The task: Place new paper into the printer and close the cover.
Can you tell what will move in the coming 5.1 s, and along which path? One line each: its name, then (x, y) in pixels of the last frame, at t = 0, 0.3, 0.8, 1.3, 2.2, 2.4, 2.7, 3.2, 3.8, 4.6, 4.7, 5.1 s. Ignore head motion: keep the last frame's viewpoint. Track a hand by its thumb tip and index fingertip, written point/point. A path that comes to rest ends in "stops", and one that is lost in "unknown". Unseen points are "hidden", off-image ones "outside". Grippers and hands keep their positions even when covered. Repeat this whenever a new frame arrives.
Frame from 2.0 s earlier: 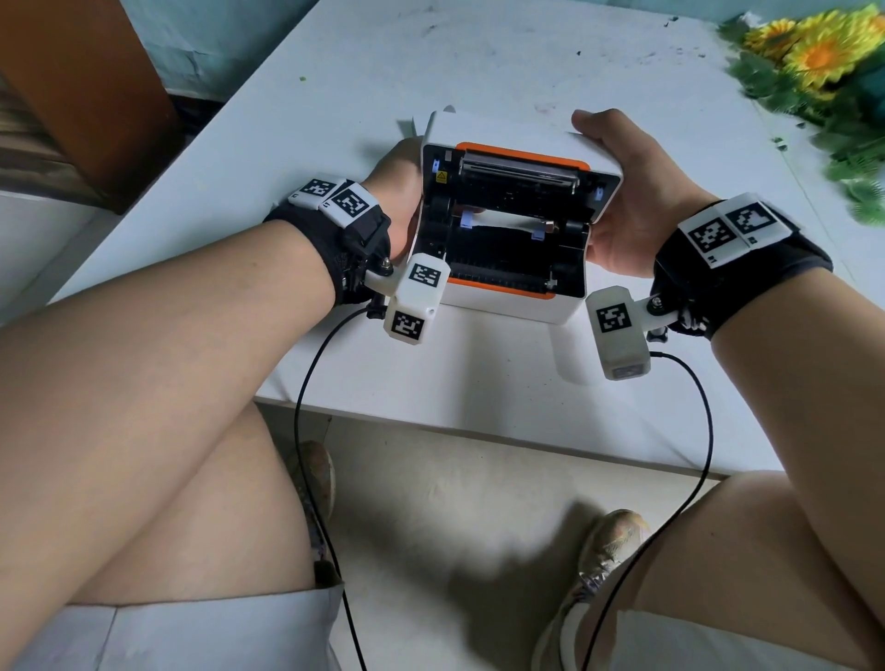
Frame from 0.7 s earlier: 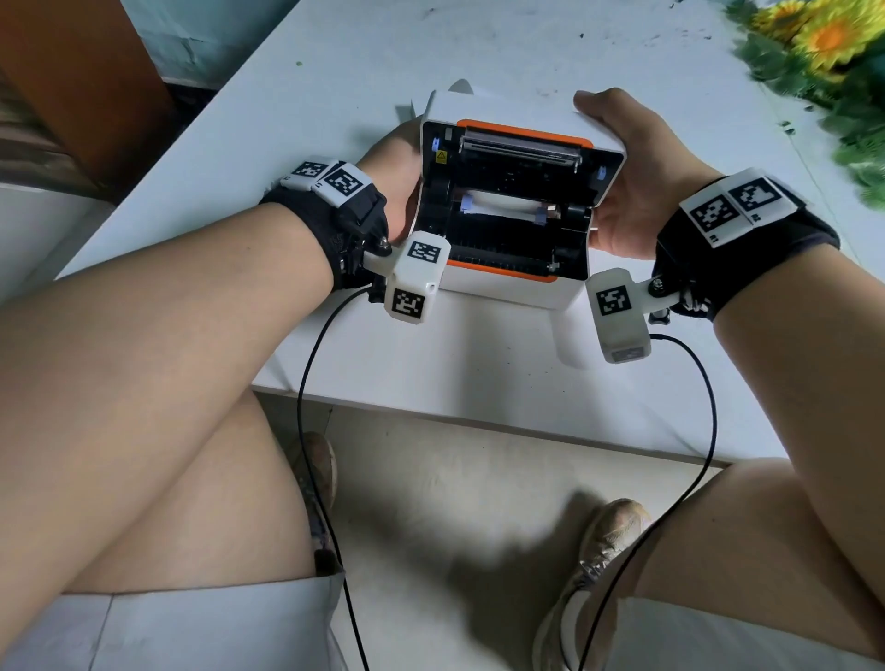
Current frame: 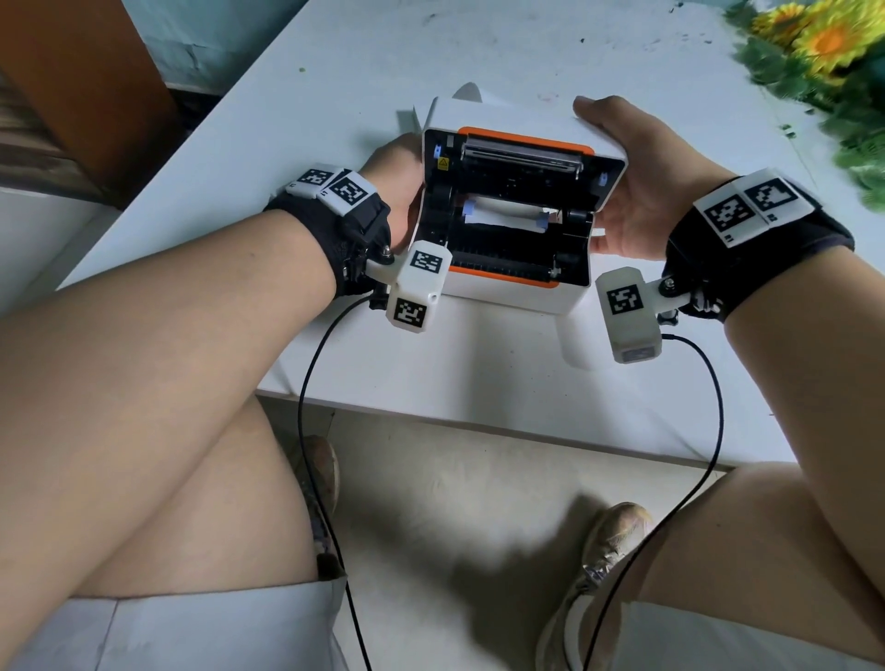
white label printer with orange trim: (513, 217) (512, 216) (512, 216) (511, 218) (514, 217) (515, 216) (515, 217) (511, 224) (505, 229) (506, 226) (507, 230) (506, 239)
white label paper strip: (506, 213) (504, 220) (505, 226) (507, 233) (504, 250) (506, 252) (503, 257) (520, 265) stops
left hand: (443, 151)/(463, 167) (441, 157)/(463, 167) (435, 161)/(458, 171) (432, 168)/(456, 172) (429, 162)/(462, 171) (430, 163)/(460, 170) (435, 161)/(462, 170) (449, 72)/(460, 117) (477, 132)/(469, 135) (487, 178)/(476, 154) (485, 183)/(473, 162) (486, 201)/(489, 171)
right hand: (576, 108)/(542, 162) (574, 109)/(539, 165) (577, 109)/(546, 162) (576, 109)/(548, 153) (579, 110)/(549, 149) (579, 111)/(544, 155) (580, 110)/(544, 158) (576, 110)/(553, 159) (586, 119)/(565, 187) (570, 153)/(573, 169) (569, 161)/(575, 168) (584, 181)/(581, 174)

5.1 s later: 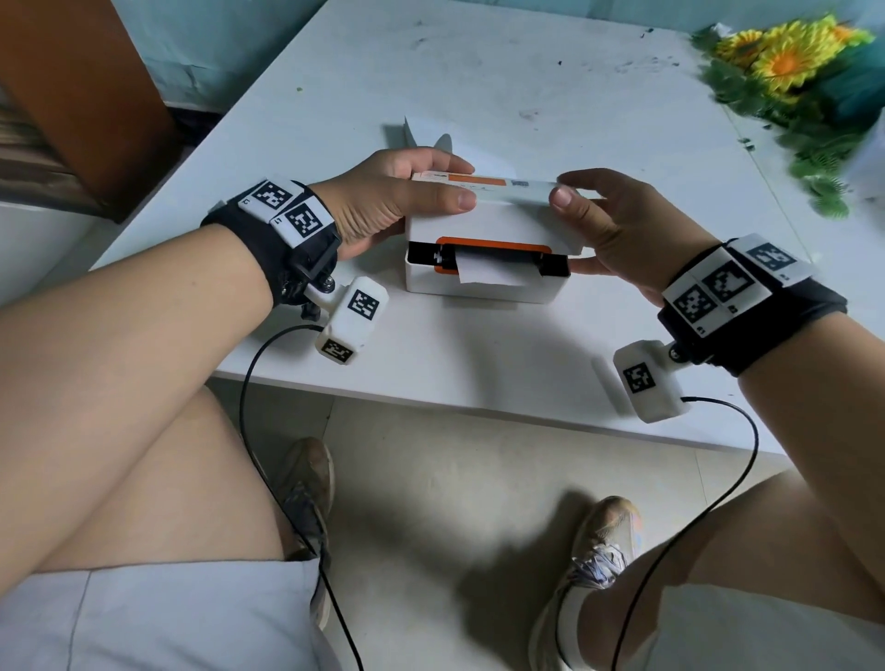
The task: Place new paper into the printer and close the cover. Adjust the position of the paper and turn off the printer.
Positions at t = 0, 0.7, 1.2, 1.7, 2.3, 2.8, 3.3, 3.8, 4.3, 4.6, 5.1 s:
white label printer with orange trim: (488, 239) (495, 228) (493, 218) (491, 228) (488, 217) stops
white label paper strip: (496, 267) (497, 249) (510, 247) (507, 263) (498, 246) (502, 252) (500, 254) (501, 258) (502, 262) (500, 264) (497, 268)
left hand: (469, 205)/(472, 180) (483, 126)/(464, 151) (484, 104)/(441, 149) (473, 238)/(448, 159) (460, 121)/(418, 150) (472, 126)/(427, 156) (462, 137)/(428, 162) (467, 133)/(426, 163) (462, 128)/(429, 170) (463, 128)/(430, 162) (468, 126)/(431, 163)
right hand: (554, 186)/(554, 181) (526, 216)/(542, 260) (528, 256)/(569, 231) (521, 248)/(547, 256) (519, 260)/(562, 238) (517, 275)/(552, 241) (511, 268)/(539, 262) (514, 273)/(546, 268) (513, 273)/(548, 270) (511, 275)/(554, 275) (506, 280)/(546, 285)

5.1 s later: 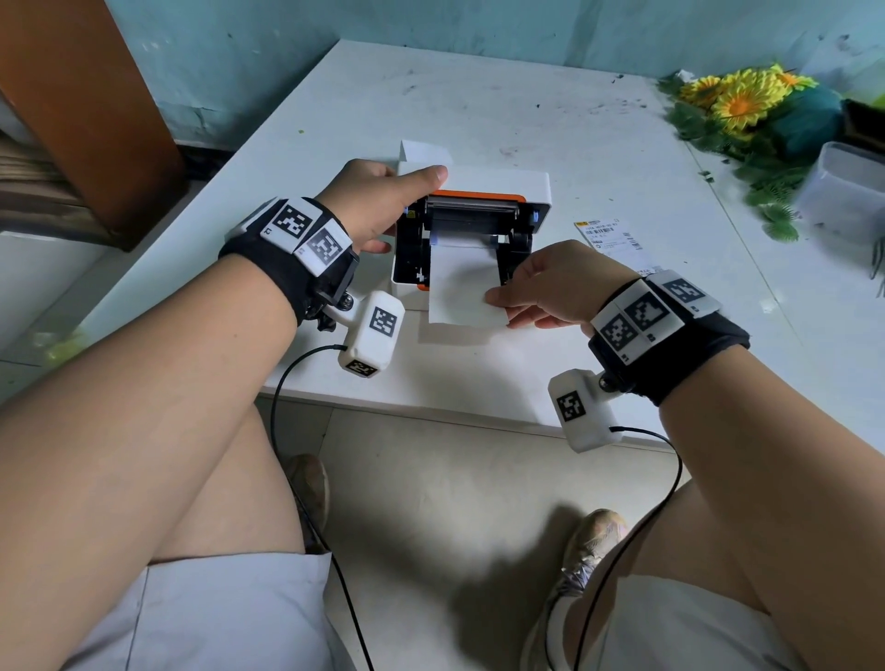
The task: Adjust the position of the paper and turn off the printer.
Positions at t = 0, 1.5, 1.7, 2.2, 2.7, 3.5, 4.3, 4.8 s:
white label printer with orange trim: (467, 239) (468, 256) (469, 257) (464, 259) (472, 252) (482, 245) (453, 247) (438, 232)
white label paper strip: (465, 282) (467, 305) (466, 305) (441, 269) stops
left hand: (447, 165)/(418, 196) (442, 269)/(430, 205) (442, 269)/(430, 207) (430, 274)/(428, 217) (454, 266)/(437, 199) (447, 225)/(425, 187) (424, 225)/(416, 219) (409, 191)/(399, 211)
right hand: (483, 296)/(518, 300) (490, 319)/(523, 294) (487, 321)/(513, 298) (504, 235)/(518, 274) (521, 215)/(528, 264) (530, 212)/(535, 254) (497, 222)/(500, 254) (479, 193)/(486, 246)

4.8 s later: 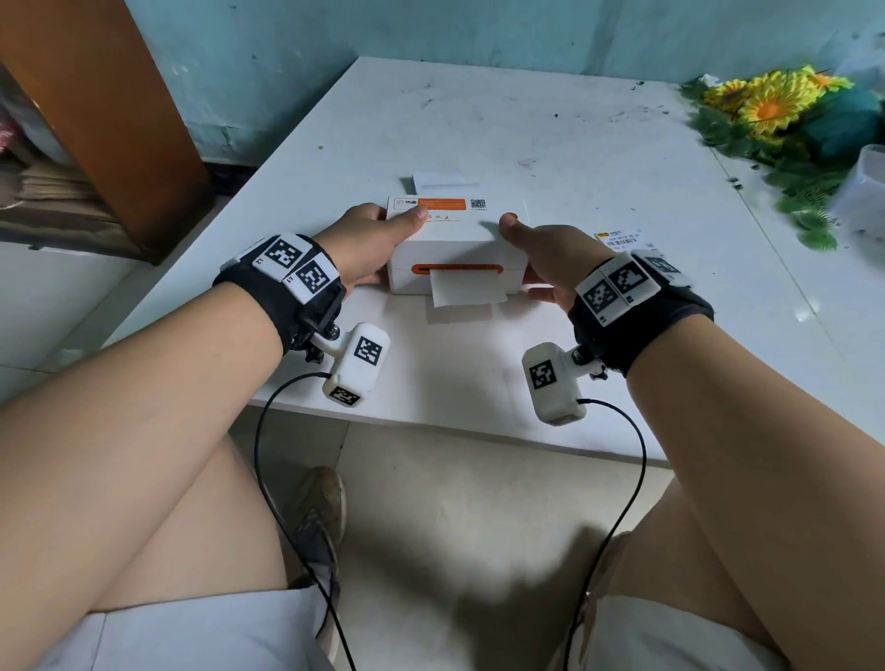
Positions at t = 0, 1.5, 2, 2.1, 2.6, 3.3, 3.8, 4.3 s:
left hand: (426, 206)/(416, 226) (411, 142)/(410, 202) (403, 222)/(401, 232) (398, 226)/(383, 235) (399, 211)/(383, 221) (405, 226)/(399, 222) (413, 219)/(388, 227) (415, 219)/(393, 221)
right hand: (497, 207)/(505, 260) (517, 237)/(519, 240) (507, 243)/(502, 248) (502, 255)/(499, 261) (502, 231)/(497, 266) (496, 234)/(504, 256) (496, 226)/(503, 254) (501, 227)/(501, 196)

